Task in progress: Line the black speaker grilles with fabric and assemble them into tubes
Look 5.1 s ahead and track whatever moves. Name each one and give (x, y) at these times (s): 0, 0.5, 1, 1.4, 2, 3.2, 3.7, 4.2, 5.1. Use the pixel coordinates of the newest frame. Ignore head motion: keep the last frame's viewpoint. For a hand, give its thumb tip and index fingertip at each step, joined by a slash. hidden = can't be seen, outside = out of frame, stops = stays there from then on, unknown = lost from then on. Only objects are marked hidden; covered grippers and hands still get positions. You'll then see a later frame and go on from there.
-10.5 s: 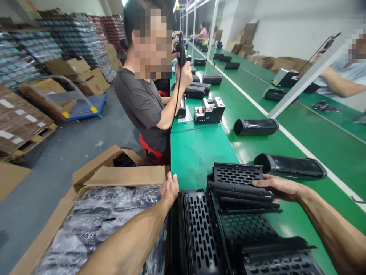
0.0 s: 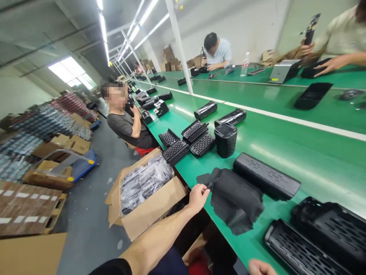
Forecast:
black mesh fabric sheet: (233, 197) (240, 252) (239, 253) (268, 269) outside outside outside outside outside
left hand: (208, 191)/(207, 193) (236, 236)/(230, 227) (230, 223)/(232, 224) (253, 247)/(246, 244) (271, 269)/(270, 261) (297, 240)/(286, 233) (322, 245)/(307, 240) (315, 233)/(306, 235) (312, 250)/(296, 224)

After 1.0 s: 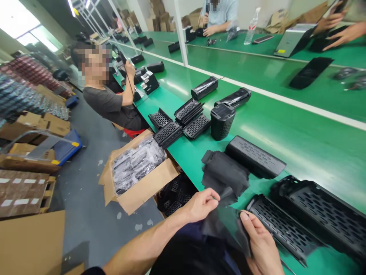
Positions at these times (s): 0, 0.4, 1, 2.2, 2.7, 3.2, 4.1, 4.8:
black mesh fabric sheet: (226, 225) (251, 239) (266, 263) (290, 254) (304, 259) (314, 262) (299, 246) (294, 243)
left hand: (220, 202)/(220, 202) (241, 225)/(233, 219) (261, 251)/(256, 237) (281, 217)/(269, 210) (300, 220)/(285, 214) (294, 210)/(284, 209) (289, 222)/(277, 201) (273, 212)/(280, 194)

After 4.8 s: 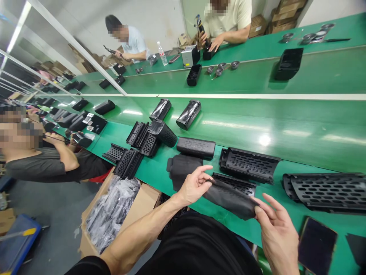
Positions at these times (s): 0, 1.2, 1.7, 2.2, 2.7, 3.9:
black mesh fabric sheet: (230, 199) (234, 195) (234, 196) (234, 194) stops
black perforated speaker grille: (234, 186) (234, 186) (235, 195) (235, 194) stops
left hand: (210, 186)/(212, 169) (217, 179)/(210, 180) (214, 177)/(213, 170) (212, 174)/(212, 176) (215, 175)/(214, 176) (206, 173)/(212, 170)
right hand: (256, 205)/(263, 195) (254, 193)/(258, 195) (256, 188)/(262, 194) (256, 186)/(259, 186) (245, 180)/(263, 183) unknown

